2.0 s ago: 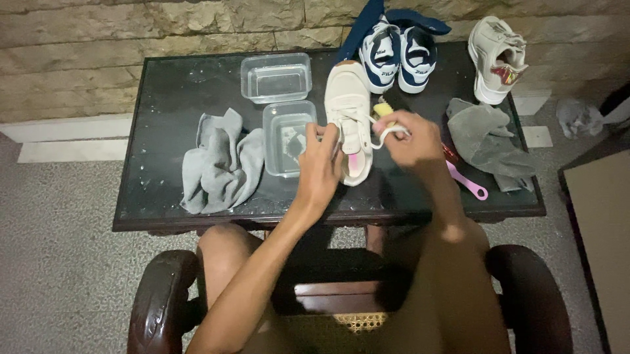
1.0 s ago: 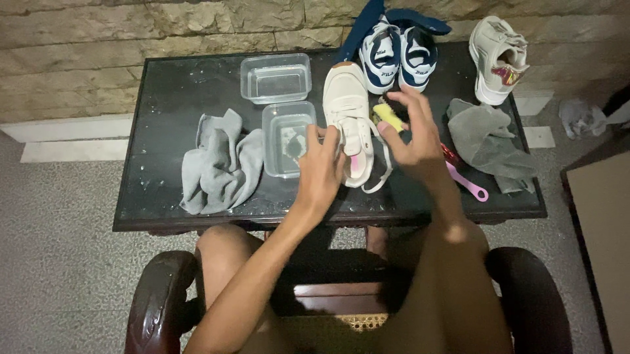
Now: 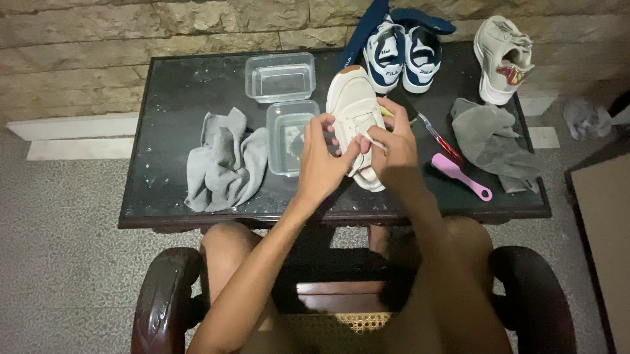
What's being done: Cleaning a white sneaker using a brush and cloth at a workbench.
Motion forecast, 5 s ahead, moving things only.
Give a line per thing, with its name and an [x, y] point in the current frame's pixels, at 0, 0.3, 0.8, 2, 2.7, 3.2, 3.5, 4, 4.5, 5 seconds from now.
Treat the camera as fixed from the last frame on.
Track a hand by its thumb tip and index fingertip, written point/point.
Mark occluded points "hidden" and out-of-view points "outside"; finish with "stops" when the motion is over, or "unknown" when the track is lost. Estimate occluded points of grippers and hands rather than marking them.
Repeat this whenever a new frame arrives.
white sneaker with gum toe: [356, 124] [352, 123] [371, 126] [373, 127] [372, 127] [378, 128] [369, 127] [379, 130] [369, 127] [361, 128]
white shoelace: [367, 137] [362, 135] [370, 128] [376, 123] [375, 123] [395, 117] [380, 121] [397, 118] [380, 129] [368, 133]
left hand: [359, 140]/[332, 121] [357, 151]/[328, 114] [367, 156]/[356, 139] [363, 151]/[360, 153] [363, 152]/[361, 154] [365, 152]/[361, 155] [360, 151]/[356, 152] [366, 154]/[358, 155] [357, 136]/[358, 140] [346, 133]/[350, 133]
right hand: [373, 133]/[369, 148] [381, 136]/[365, 136] [369, 130]/[371, 118] [381, 121]/[380, 121] [366, 127]/[375, 121] [429, 99]/[411, 109] [379, 118]/[387, 120] [422, 102]/[421, 107] [386, 144]/[396, 97] [376, 153]/[382, 101]

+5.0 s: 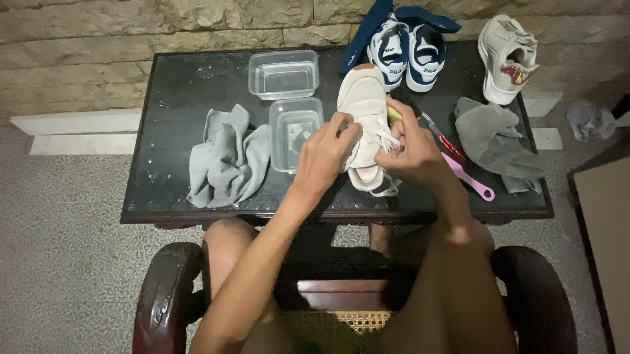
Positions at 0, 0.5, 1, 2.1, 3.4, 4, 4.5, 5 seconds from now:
white sneaker with gum toe: [365, 126] [360, 124] [357, 127] [358, 124] [360, 122] [366, 131] [367, 141] [366, 144]
white shoelace: [372, 131] [349, 124] [332, 110] [315, 116] [361, 140] [373, 138] stops
left hand: [351, 130]/[355, 130] [326, 131]/[337, 117] [304, 72]/[306, 80] [243, 73]/[248, 81] [353, 123]/[340, 105] [361, 140]/[355, 143] [357, 136]/[348, 140] [373, 135]/[366, 107]
right hand: [381, 151]/[387, 98] [380, 149]/[381, 101] [384, 146]/[376, 112] [388, 140]/[379, 110] [384, 144]/[381, 108] [384, 123]/[374, 110] [366, 112]/[369, 114] [374, 132]/[374, 112]

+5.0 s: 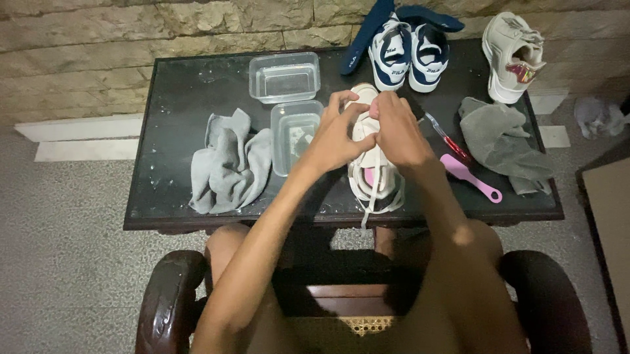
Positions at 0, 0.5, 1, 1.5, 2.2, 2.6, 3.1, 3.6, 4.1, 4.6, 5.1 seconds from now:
white sneaker with gum toe: [370, 148] [366, 152] [363, 153] [355, 152] [359, 153] stops
white shoelace: [374, 145] [370, 146] [368, 148] [358, 118] [361, 108] [379, 95] [387, 81] [394, 87] [427, 85] [402, 117] [412, 119]
left hand: [377, 138]/[370, 110] [370, 142]/[361, 121] [368, 146]/[355, 121] [365, 144]/[349, 113] [373, 135]/[351, 111] [375, 138]/[357, 117] [373, 136]/[354, 117] [373, 135]/[353, 116] [376, 138]/[358, 120] [384, 138]/[354, 119] [365, 121]/[365, 119]
right hand: [379, 135]/[378, 115] [367, 119]/[369, 122] [356, 114]/[358, 115] [359, 107]/[365, 105] [363, 109]/[381, 117] [383, 73]/[395, 81] [405, 59]/[403, 62] [411, 59]/[417, 69] [494, 20]/[489, 32] [405, 123]/[406, 122] [445, 61]/[447, 74]

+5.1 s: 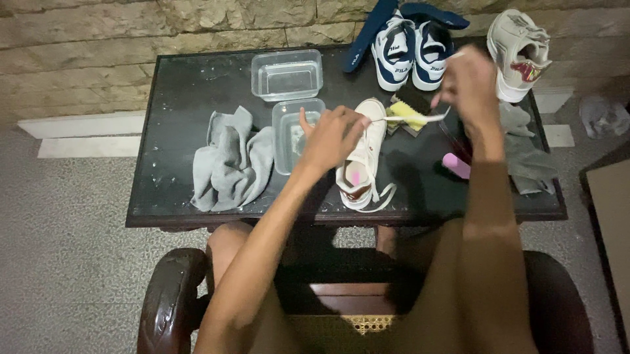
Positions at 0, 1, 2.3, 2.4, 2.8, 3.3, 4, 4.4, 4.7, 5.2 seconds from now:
white sneaker with gum toe: [361, 153] [364, 152] [370, 151] [369, 151] [369, 153] [369, 153] [371, 150] stops
white shoelace: [413, 118] [360, 118] [359, 94] [363, 100] [335, 94] [355, 132] [338, 105] [357, 132] [341, 110] [347, 116]
left hand: [367, 120]/[366, 118] [333, 126]/[337, 113] [342, 92]/[329, 107] [360, 115]/[342, 119] [318, 86]/[324, 85] [361, 127]/[351, 116] [308, 89]/[322, 91] [353, 131]/[357, 123] [317, 116]/[322, 104] [337, 95]/[346, 106]
right hand: [448, 59]/[449, 72] [372, 126]/[391, 136] [385, 142]/[400, 138] [381, 142]/[396, 138] [387, 142]/[401, 138] [381, 142]/[396, 137] [388, 139]/[402, 135] [388, 139]/[401, 137] [394, 139]/[406, 138] [395, 139]/[408, 136]

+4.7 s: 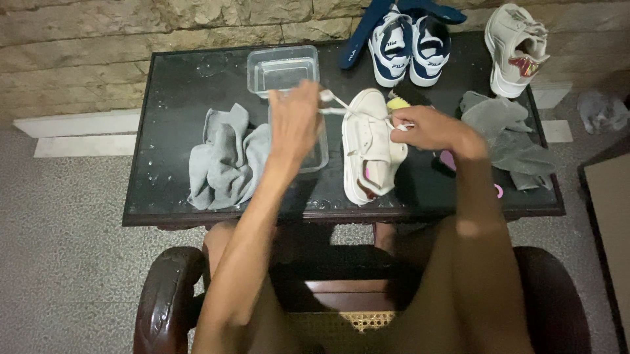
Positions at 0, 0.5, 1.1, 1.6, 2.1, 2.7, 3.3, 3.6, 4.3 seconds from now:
white shoelace: [338, 106] [344, 112] [355, 122] [348, 127] [345, 129] [345, 130] [341, 130] [337, 129] [350, 125]
left hand: [314, 112]/[318, 100] [333, 91]/[343, 103] [346, 134]/[347, 122] [341, 134]/[337, 127] [331, 131]/[333, 126] [331, 142]/[335, 128] [329, 135]/[335, 128] [332, 140]/[335, 127] [353, 128]/[345, 141]
right hand: [391, 136]/[403, 134] [392, 136]/[406, 133] [379, 130]/[373, 124] [344, 133]/[353, 126] [341, 137]/[351, 132] [345, 139]/[354, 130] [346, 136]/[346, 129] [342, 138]/[346, 127] [365, 119]/[366, 121]

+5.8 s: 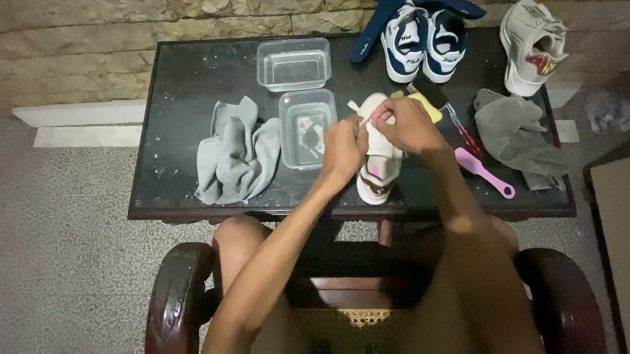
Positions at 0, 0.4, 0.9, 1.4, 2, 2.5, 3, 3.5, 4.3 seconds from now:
white sneaker with gum toe: [379, 148] [383, 137] [386, 142] [387, 137] [380, 130] [386, 130] [397, 135] [395, 136] [391, 136]
white shoelace: [362, 115] [364, 109] [373, 112] [371, 113] [364, 111] [371, 113] [384, 124] stops
left hand: [361, 126]/[362, 128] [363, 122]/[368, 115] [366, 125]/[375, 116] [367, 128]/[375, 116] [363, 126]/[366, 121] [371, 131]/[374, 126] [382, 143]/[387, 138] [379, 139]/[386, 138] [385, 141]/[390, 127]
right hand: [377, 125]/[376, 121] [377, 117]/[377, 115] [387, 126]/[384, 122] [382, 121]/[408, 94] [383, 121]/[402, 87] [375, 115]/[404, 84] [388, 117]/[387, 100] [384, 110]/[387, 114] [381, 106]/[380, 109]

